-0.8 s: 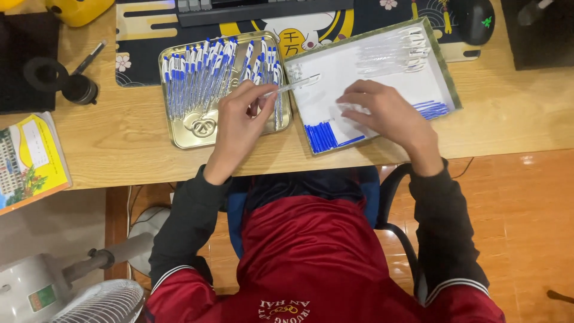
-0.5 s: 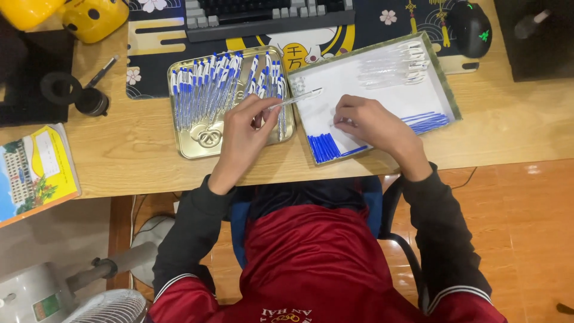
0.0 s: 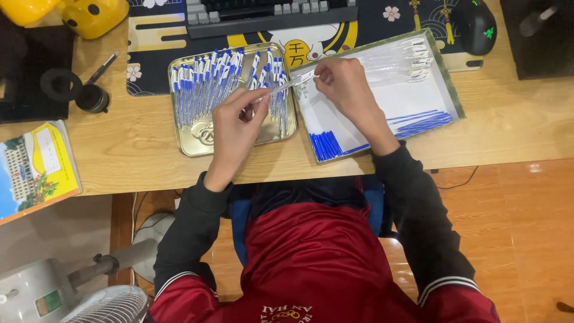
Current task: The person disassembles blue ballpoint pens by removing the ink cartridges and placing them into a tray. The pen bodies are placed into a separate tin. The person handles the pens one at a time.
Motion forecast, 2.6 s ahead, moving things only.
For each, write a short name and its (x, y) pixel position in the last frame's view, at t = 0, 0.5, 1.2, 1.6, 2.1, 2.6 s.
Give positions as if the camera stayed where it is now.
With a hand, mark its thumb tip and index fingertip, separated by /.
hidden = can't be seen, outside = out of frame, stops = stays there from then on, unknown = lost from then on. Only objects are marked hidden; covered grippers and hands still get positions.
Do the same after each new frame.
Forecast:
clear empty pen barrel: (288, 85) (289, 89) (326, 104) (402, 47) (394, 50) hidden
blue and white ballpoint pen: hidden hidden hidden (259, 93) (254, 95) (272, 96)
left hand: (269, 99)/(272, 92) (270, 101)/(275, 96) (303, 123)/(307, 115) (267, 104)/(255, 80) (247, 113)/(247, 100) (272, 108)/(285, 104)
right hand: (315, 82)/(314, 74) (318, 88)/(312, 53) (337, 102)/(336, 99) (426, 44)/(429, 38) (417, 48)/(414, 42) (337, 138)/(336, 134)

